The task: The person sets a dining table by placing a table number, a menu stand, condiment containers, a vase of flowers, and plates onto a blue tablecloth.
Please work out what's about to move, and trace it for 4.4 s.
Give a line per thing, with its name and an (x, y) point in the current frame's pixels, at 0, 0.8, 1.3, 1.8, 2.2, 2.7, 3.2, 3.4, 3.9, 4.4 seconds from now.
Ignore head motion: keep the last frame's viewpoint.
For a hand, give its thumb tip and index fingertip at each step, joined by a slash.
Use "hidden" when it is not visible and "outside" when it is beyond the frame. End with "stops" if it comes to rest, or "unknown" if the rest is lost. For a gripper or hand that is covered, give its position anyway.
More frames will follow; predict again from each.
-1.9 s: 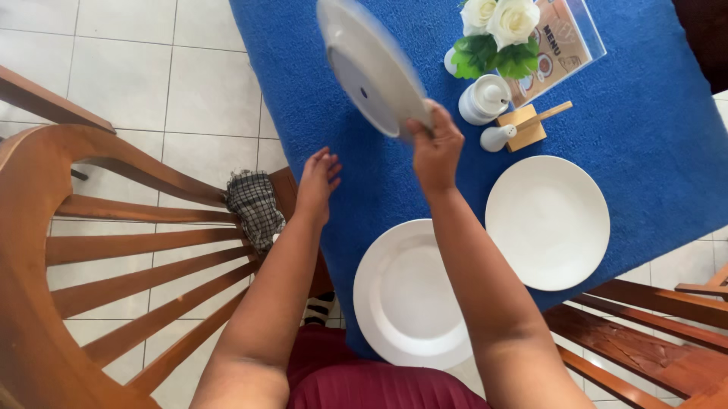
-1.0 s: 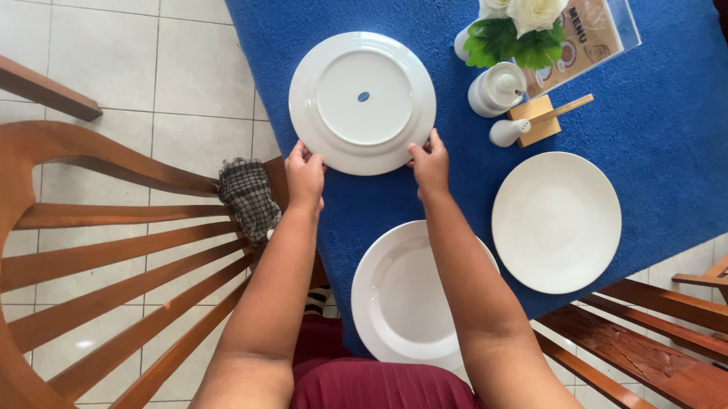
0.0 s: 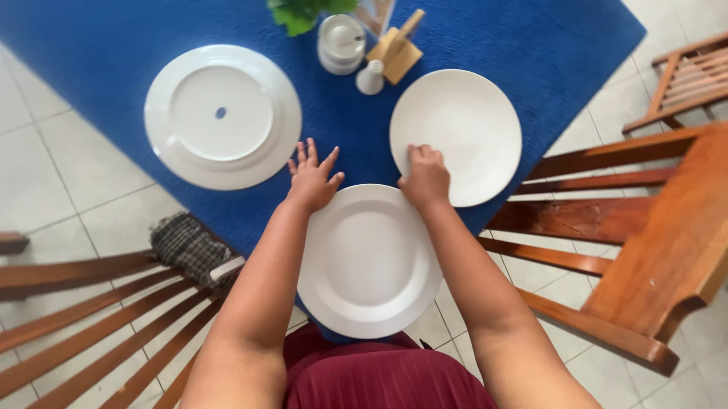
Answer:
smooth white plate: (456, 137) (547, 93) (457, 130) (456, 122) (452, 115) stops
white rimmed plate: (367, 261) (367, 261) (367, 261) (367, 261) (367, 261) (367, 261) (360, 249) (362, 244) (359, 238) (353, 242)
left hand: (343, 172)/(338, 146) (355, 167)/(335, 139) (354, 168)/(333, 138) (353, 168)/(331, 139) (354, 169)/(331, 139) (352, 168)/(329, 138) (316, 222)/(306, 196) (306, 237)/(290, 217) (299, 258)/(280, 253) (288, 266)/(282, 251)
right hand: (405, 179)/(412, 147) (601, 108)/(596, 101) (522, 158)/(518, 149) (510, 144)/(531, 143) (466, 150)/(506, 133) (433, 166)/(471, 143) (406, 253)/(419, 223) (402, 266)/(414, 238) (389, 274)/(396, 245) (358, 320)/(336, 287)

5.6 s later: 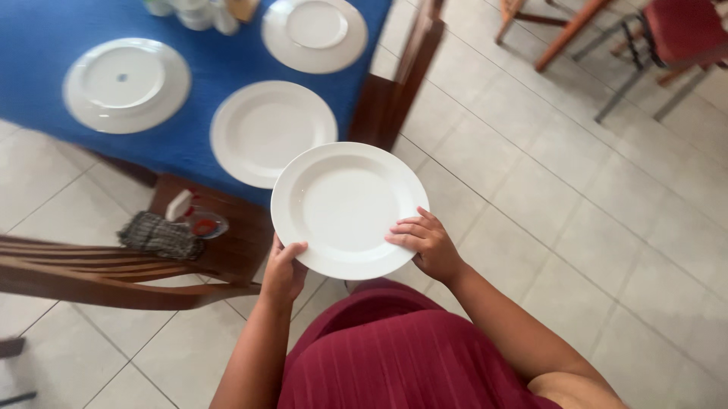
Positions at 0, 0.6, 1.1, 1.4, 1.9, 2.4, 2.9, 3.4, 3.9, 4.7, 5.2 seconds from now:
white rimmed plate: (349, 210) (510, 251) (560, 183) (572, 117) (578, 11) outside outside outside outside outside outside
left hand: (304, 243)/(294, 214) (454, 240)/(452, 218) (518, 164)/(513, 157) (530, 104)/(522, 101) (524, 17)/(520, 22) outside outside outside outside outside outside
right hand: (400, 245)/(388, 239) (549, 304)/(533, 292) (590, 232)/(577, 215) (602, 160)/(590, 143) (605, 34)/(598, 24) outside outside outside outside outside outside

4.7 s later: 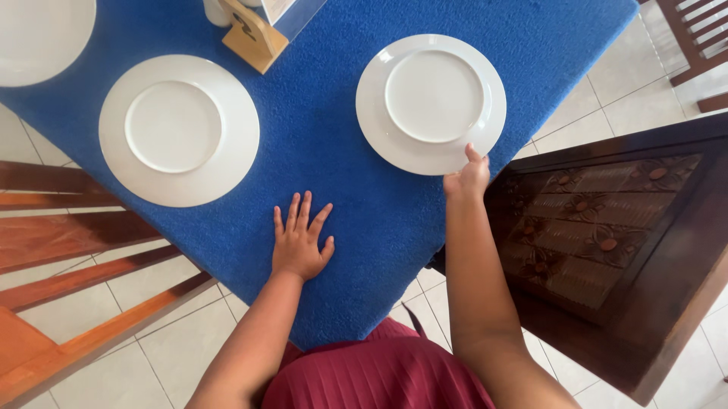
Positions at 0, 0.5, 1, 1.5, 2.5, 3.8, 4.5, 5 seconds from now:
white rimmed plate: (431, 105) (418, 86) stops
white rimmed plate: (34, 32) (34, 32) (34, 32) (34, 32) (34, 32) (34, 32) (18, 36) outside
left hand: (330, 237)/(328, 204) (327, 240)/(325, 207) (317, 238)/(316, 204) (324, 246)/(318, 213) outside outside outside outside
right hand: (470, 148)/(474, 141) (436, 147)/(474, 119) (388, 168)/(407, 136) (345, 291)/(346, 258) (37, 379)/outside outside (9, 103)/(6, 59) outside

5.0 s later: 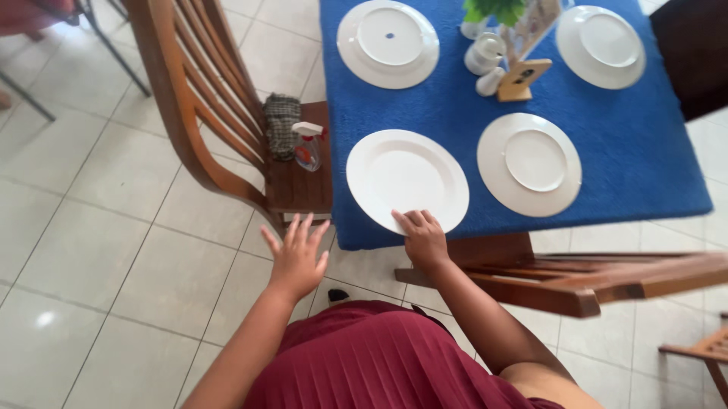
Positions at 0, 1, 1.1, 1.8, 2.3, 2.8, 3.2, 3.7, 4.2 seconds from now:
white rimmed plate: (407, 183) (197, 265) (154, 267) (69, 258) (74, 154) (143, 36) outside outside outside
left hand: (324, 254)/(325, 223) (176, 279)/(177, 269) (132, 289)/(134, 280) (47, 309)/(45, 299) (39, 191)/(40, 182) (95, 48)/(104, 45) outside outside outside
right hand: (412, 232)/(396, 211) (268, 247)/(256, 217) (257, 238)/(244, 205) (190, 228)/(194, 205) (176, 168)/(194, 150) (203, 82)/(230, 79) (261, 24)/(286, 26) outside/(336, 5) (377, 61)/(395, 62)

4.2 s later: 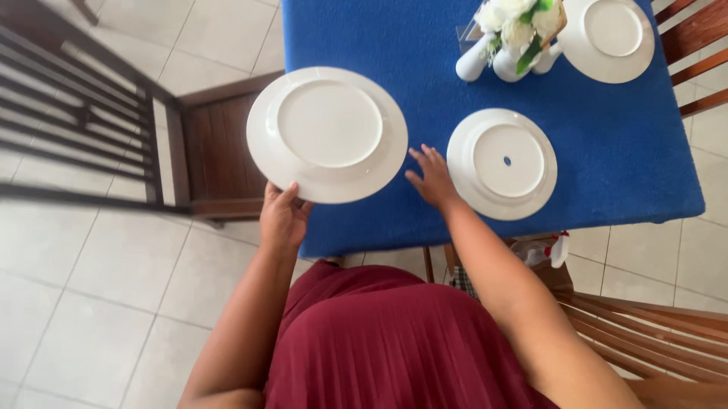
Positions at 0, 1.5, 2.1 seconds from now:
white rimmed plate: (326, 134) (368, 34) (368, 34)
left hand: (294, 184)/(286, 168) (356, 124)/(351, 92) (432, 238)/(448, 210)
right hand: (407, 172)/(413, 147) (415, 184)/(417, 158) (439, 250)/(443, 227)

